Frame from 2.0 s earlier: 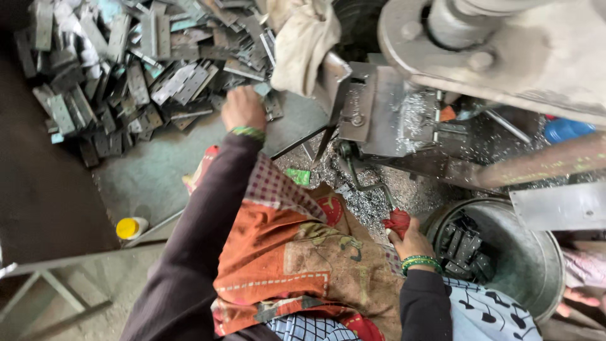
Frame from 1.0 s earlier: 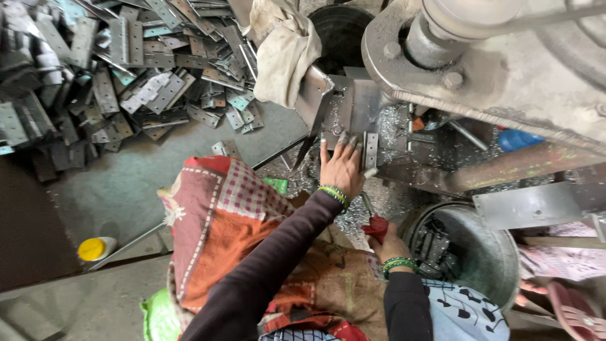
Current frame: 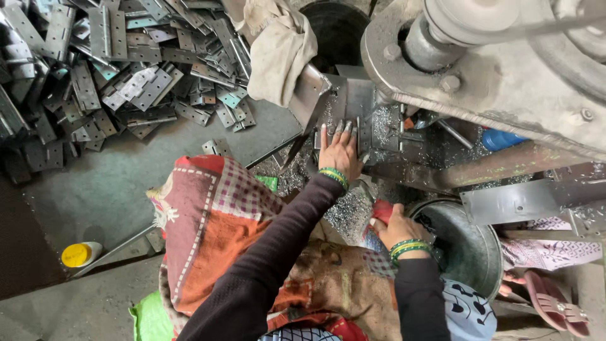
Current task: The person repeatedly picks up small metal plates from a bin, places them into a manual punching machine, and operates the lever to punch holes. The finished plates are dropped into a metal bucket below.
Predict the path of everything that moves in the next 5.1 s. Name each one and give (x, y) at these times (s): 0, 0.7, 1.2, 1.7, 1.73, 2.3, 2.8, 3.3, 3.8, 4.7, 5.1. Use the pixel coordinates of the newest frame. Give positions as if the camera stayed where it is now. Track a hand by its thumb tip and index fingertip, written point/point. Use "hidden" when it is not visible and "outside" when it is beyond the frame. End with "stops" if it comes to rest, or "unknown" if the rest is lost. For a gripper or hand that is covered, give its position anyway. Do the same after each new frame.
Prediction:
steel hinge with a rusty leaf: (360, 134) (354, 147) (334, 136) (337, 140) (338, 139) (331, 141) (328, 148) (338, 148) (347, 150) (357, 132) (359, 132)
bent lever with red cloth-wrapped handle: (382, 209) (361, 219) (361, 221) (362, 222) (362, 222) (360, 221) (366, 227) (370, 230) (368, 228) (380, 215) (376, 224)
left hand: (363, 157)/(352, 130) (339, 165)/(363, 144) (337, 166)/(338, 140) (340, 162)/(325, 135) (342, 164)/(326, 135) (303, 158)/(298, 150) (311, 164)/(313, 160) (320, 169)/(318, 165) (329, 167)/(331, 166) (355, 157)/(350, 134) (349, 158)/(352, 132)
right hand: (375, 222)/(399, 214) (357, 230)/(374, 215) (357, 234)/(374, 221) (357, 235)/(373, 221) (357, 235)/(373, 221) (355, 235)/(372, 220) (361, 240)/(378, 226) (365, 243)/(382, 229) (361, 240)/(380, 229) (372, 229)/(396, 220) (368, 234)/(387, 225)

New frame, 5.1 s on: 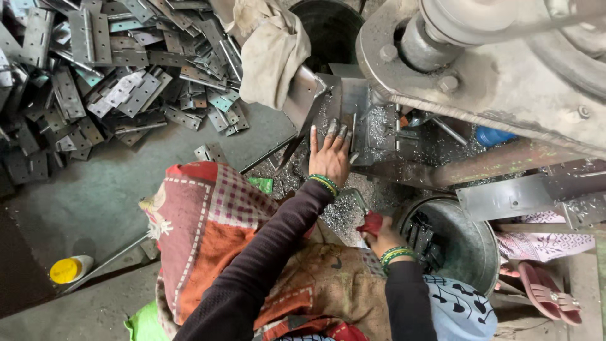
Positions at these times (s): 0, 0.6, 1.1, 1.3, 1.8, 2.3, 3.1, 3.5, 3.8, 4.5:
steel hinge with a rusty leaf: (352, 131) (352, 131) (351, 121) (352, 117) (353, 109) (351, 99) (361, 158) (353, 131) (350, 135) (350, 129)
bent lever with red cloth-wrapped handle: (372, 222) (366, 223) (362, 225) (374, 218) (366, 223) (360, 226) (356, 217) (357, 218) (361, 221) (370, 215)
left hand: (344, 158)/(346, 132) (344, 156)/(346, 134) (343, 147)/(345, 128) (342, 140)/(346, 119) (346, 128)/(349, 105) (346, 123)/(351, 104) (346, 161)/(350, 148) (354, 160)/(353, 141) (361, 157)/(345, 123) (349, 154)/(342, 128)
right hand: (365, 233)/(382, 223) (359, 231)/(379, 220) (356, 233)/(373, 222) (368, 231)/(388, 220) (363, 235)/(379, 219) (356, 230)/(370, 217) (348, 229)/(363, 212) (351, 230)/(370, 210) (353, 231)/(371, 215) (365, 225)/(385, 214)

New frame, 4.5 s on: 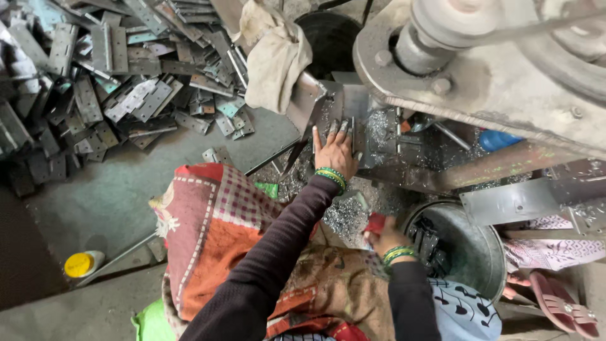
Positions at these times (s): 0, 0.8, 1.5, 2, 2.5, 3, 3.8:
steel hinge with a rusty leaf: (353, 135) (354, 140) (355, 137) (357, 127) (356, 122) (356, 116) (353, 107)
left hand: (353, 160)/(346, 134) (356, 166)/(347, 136) (351, 164)/(347, 139) (350, 152)/(349, 131) (348, 146)/(348, 132) stops

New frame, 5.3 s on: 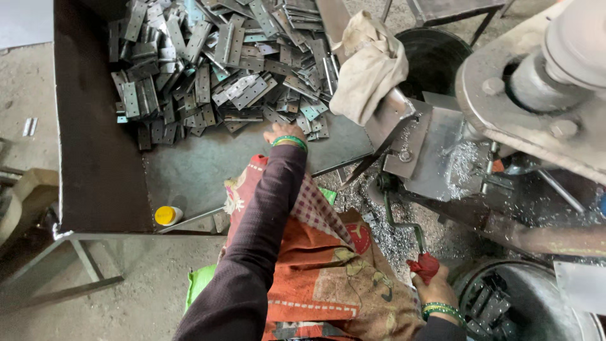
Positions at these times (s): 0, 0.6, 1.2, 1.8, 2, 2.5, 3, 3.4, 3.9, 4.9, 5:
grey steel hinge: (282, 131) (356, 155) (427, 174) (434, 179) (431, 179) (425, 188) (432, 175) (400, 176) (396, 174) (425, 176) (426, 175)
left hand: (298, 133)/(295, 131) (357, 158)/(357, 148) (415, 199)/(423, 168) (408, 203)/(405, 184) (408, 206)/(394, 194) (401, 204)/(401, 198) (398, 190)/(401, 187) (384, 186)/(388, 182) (379, 183)/(384, 179) (407, 192)/(407, 189) (407, 202)/(406, 199)

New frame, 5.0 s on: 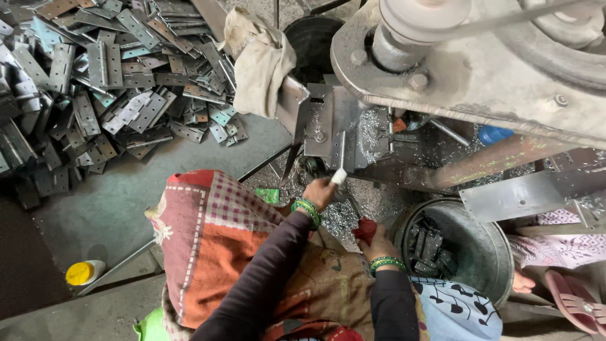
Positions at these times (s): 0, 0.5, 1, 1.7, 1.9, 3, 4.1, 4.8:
grey steel hinge: (343, 151) (347, 138) (349, 137) (349, 128) (349, 130) (348, 116) (341, 119) (350, 161)
bent lever with red cloth-wrapped handle: (365, 229) (377, 223) (369, 231) (374, 225) (376, 224) (376, 220) (373, 215) (365, 226)
left hand: (336, 180)/(334, 177) (350, 165)/(342, 140) (346, 163)/(343, 146) (343, 153)/(343, 135) (343, 157)/(342, 135) (340, 140)/(343, 120) (354, 153)/(335, 121) (342, 171)/(347, 160)
right hand: (359, 241)/(378, 230) (369, 235)/(390, 222) (363, 242)/(380, 224) (368, 236)/(389, 225) (370, 236)/(387, 227) (374, 235)/(391, 222) (363, 227)/(382, 213) (356, 236)/(375, 222)

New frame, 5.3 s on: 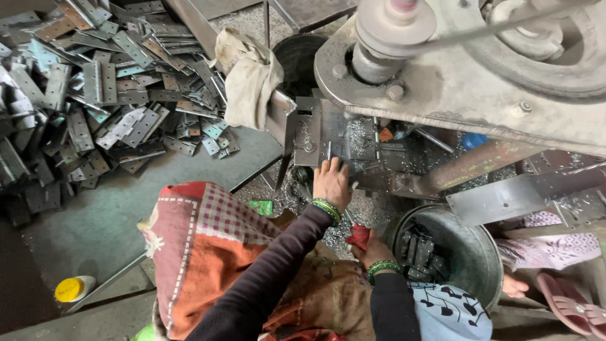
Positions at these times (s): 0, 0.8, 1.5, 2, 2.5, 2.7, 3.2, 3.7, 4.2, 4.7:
grey steel hinge: (329, 153) (336, 147) (338, 147) (340, 147) (341, 140) (341, 140) (339, 138) (339, 140) (340, 132) (339, 128)
bent lever with red cloth-wrapped handle: (358, 236) (362, 237) (365, 238) (365, 239) (367, 237) (365, 238) (363, 239) (369, 233) (373, 225) (367, 236)
left hand: (349, 182)/(344, 165) (342, 172)/(333, 147) (338, 168)/(335, 143) (344, 166)/(335, 149) (339, 160)/(336, 141) (342, 161)/(337, 143) (336, 162)/(334, 148) (333, 164)/(332, 146) (332, 164)/(335, 139) (337, 163)/(335, 145)
right hand: (353, 248)/(372, 232) (354, 245)/(370, 232) (356, 247)/(376, 234) (358, 251)/(375, 234) (361, 243)/(380, 228) (358, 245)/(378, 231) (356, 247)/(375, 235) (362, 242)/(379, 231) (368, 239)/(387, 228) (363, 248)/(380, 233)

